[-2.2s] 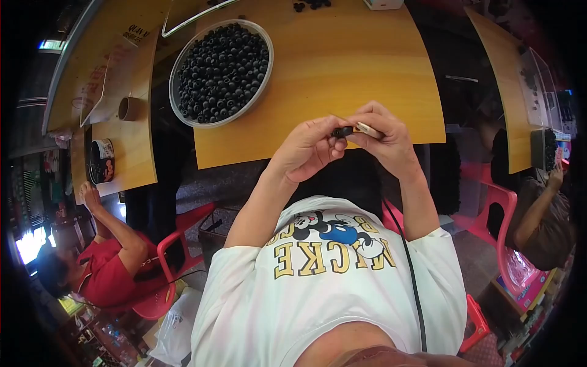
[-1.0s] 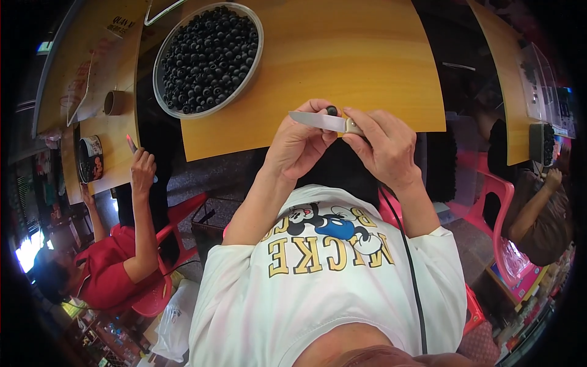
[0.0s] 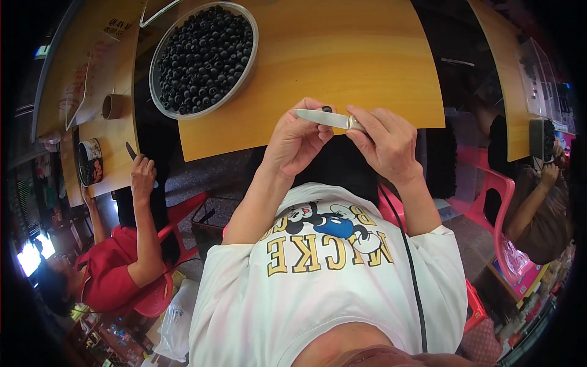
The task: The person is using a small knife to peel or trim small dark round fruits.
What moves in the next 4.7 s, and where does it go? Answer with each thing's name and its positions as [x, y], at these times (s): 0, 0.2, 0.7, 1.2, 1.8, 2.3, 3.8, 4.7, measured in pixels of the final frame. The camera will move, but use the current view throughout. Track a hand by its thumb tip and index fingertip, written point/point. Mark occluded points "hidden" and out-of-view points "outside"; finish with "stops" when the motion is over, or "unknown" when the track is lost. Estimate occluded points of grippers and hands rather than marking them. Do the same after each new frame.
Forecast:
small knife with pale handle: [344, 123] [346, 123] [386, 88] [405, 92] [391, 88] [397, 87] [346, 128] [394, 86]
small dark round fruit: [327, 110] [329, 114] [319, 126] outside hidden hidden hidden hidden
small dark round fruit: hidden hidden hidden hidden hidden hidden [330, 104] [326, 117]
left hand: [314, 113]/[320, 108] [321, 123]/[322, 116] [312, 120]/[325, 115] outside outside [205, 43]/[203, 38] [319, 102]/[324, 97] [316, 117]/[320, 106]

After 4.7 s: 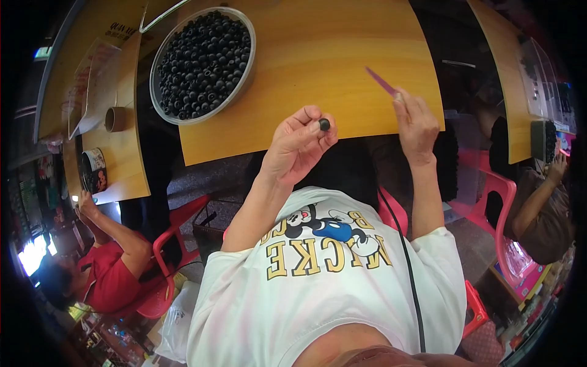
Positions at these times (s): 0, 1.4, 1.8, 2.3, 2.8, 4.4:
small knife with pale handle: [393, 92] [375, 114] [343, 132] [333, 147] [341, 135] [383, 98]
small dark round fruit: hidden [313, 101] [339, 116] [333, 118] [331, 120] [264, 139]
left hand: [314, 124]/[319, 113] [299, 95]/[312, 93] [324, 111]/[332, 109] [322, 117]/[329, 113] [318, 120]/[326, 112] [255, 131]/[262, 129]
right hand: [393, 102]/[395, 90] [367, 116]/[370, 100] [351, 126]/[347, 110] [345, 132]/[344, 123] [344, 144]/[351, 115] [389, 105]/[387, 94]

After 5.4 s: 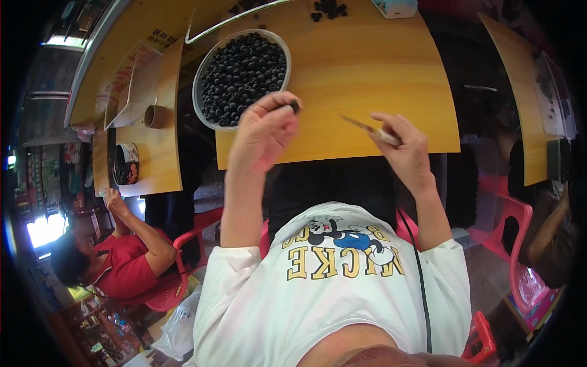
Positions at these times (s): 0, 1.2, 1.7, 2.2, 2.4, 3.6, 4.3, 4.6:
small knife with pale handle: [374, 132] [346, 157] [349, 146] [355, 150] [396, 118] [391, 108] [402, 96] [402, 97]
small dark round fruit: [294, 107] [347, 134] [342, 134] [339, 138] [338, 149] hidden hidden hidden
left hand: [288, 109]/[292, 100] [339, 133]/[346, 126] [330, 130]/[337, 128] [329, 141]/[330, 135] [328, 146]/[330, 139] outside/[196, 1] [285, 118]/[294, 124] [313, 117]/[316, 128]
right hand: [374, 134]/[376, 116] [358, 147]/[355, 138] [356, 154]/[357, 130] [366, 150]/[368, 130] [397, 123]/[399, 113] [395, 123]/[410, 103] [399, 125]/[413, 99] [400, 126]/[413, 100]

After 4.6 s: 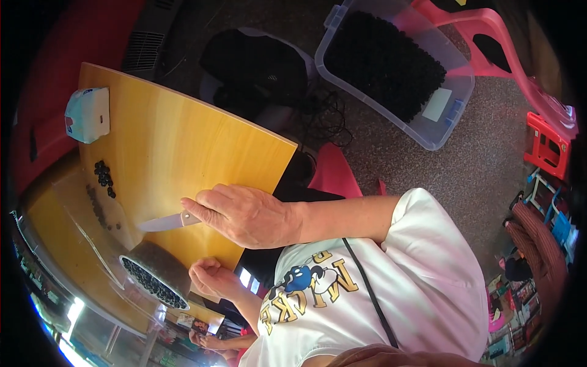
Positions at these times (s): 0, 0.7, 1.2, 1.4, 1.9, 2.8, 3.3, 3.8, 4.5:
small knife with pale handle: [180, 220] [181, 215] [176, 190] [180, 177] [206, 154] [205, 171] [186, 193] stops
small dark round fruit: hidden hidden hidden hidden hidden [182, 292] [197, 259] stops
left hand: [193, 269]/[204, 264] [197, 265]/[207, 262] [202, 256]/[208, 253] [204, 257]/[200, 254] [183, 307]/[177, 307] [185, 290]/[177, 293] [201, 258]/[193, 259] stops
right hand: [217, 223]/[188, 199] [218, 217]/[188, 196] [213, 198]/[186, 179] [215, 187]/[190, 171] [219, 165]/[200, 146] [218, 177]/[195, 165] [217, 192]/[191, 186] [219, 192]/[193, 188] [219, 195]/[194, 191]

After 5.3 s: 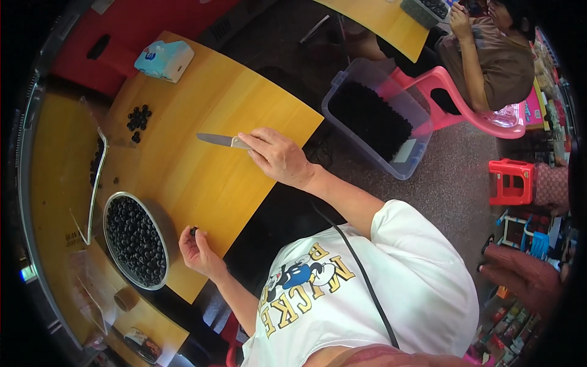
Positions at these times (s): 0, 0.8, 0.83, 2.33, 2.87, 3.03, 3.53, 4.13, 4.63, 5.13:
small knife with pale handle: [232, 141] [231, 141] [230, 141] [221, 176] [203, 240] [216, 234] [225, 231] [227, 225] [231, 180] [234, 233]
small dark round fruit: [194, 231] [185, 231] [184, 232] [198, 225] [203, 226] [205, 227] [211, 228] [213, 226] [218, 227] hidden
left hand: [197, 232]/[190, 227] [188, 233]/[180, 224] [187, 234]/[180, 224] [196, 231]/[193, 221] [211, 227]/[212, 215] [212, 218]/[214, 205] [207, 237]/[207, 225] [209, 236]/[209, 225] [217, 231]/[213, 220] [221, 223]/[220, 213]
right hand: [256, 150]/[244, 134] [249, 154]/[241, 137] [249, 154]/[240, 138] [235, 182]/[227, 175] [221, 231]/[216, 226] [229, 219]/[212, 217] [235, 232]/[220, 215] [238, 225]/[223, 210] [238, 192]/[230, 182] [235, 218]/[225, 217]

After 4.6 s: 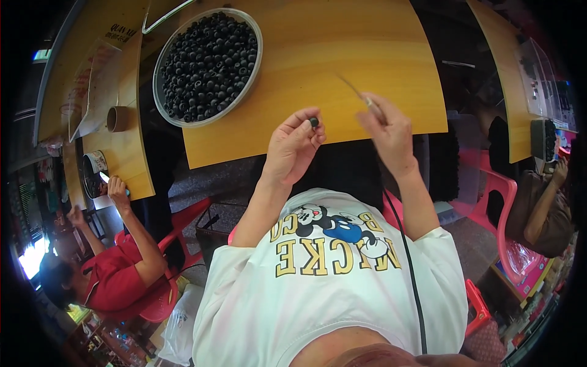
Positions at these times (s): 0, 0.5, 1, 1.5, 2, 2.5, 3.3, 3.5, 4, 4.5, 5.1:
small knife with pale handle: [365, 100] [324, 140] [335, 138] [336, 135] [389, 97] [393, 91] [378, 94] [364, 102] [348, 114] [347, 133] [352, 137]
small dark round fruit: hidden [326, 121] [322, 121] [323, 122] [322, 136] hidden hidden hidden hidden hidden hidden
small dark round fruit: hidden hidden hidden hidden hidden hidden [298, 91] [341, 105] [343, 111] [344, 116] [340, 123]
left hand: [310, 124]/[315, 112] [316, 122]/[320, 113] [312, 120]/[319, 115] [313, 127]/[317, 118] [315, 136]/[317, 125] [226, 112]/[234, 103] [285, 91]/[296, 86] [331, 107]/[342, 106] [345, 119]/[346, 114] [333, 115]/[339, 109] [333, 128]/[328, 119]
right hand: [362, 114]/[362, 100] [337, 130]/[335, 121] [341, 146]/[347, 126] [344, 144]/[347, 122] [385, 112]/[389, 96] [402, 98]/[383, 90] [379, 113]/[369, 100] [352, 123]/[353, 105] [358, 127]/[362, 113] [357, 133]/[361, 120] [359, 148]/[364, 121]

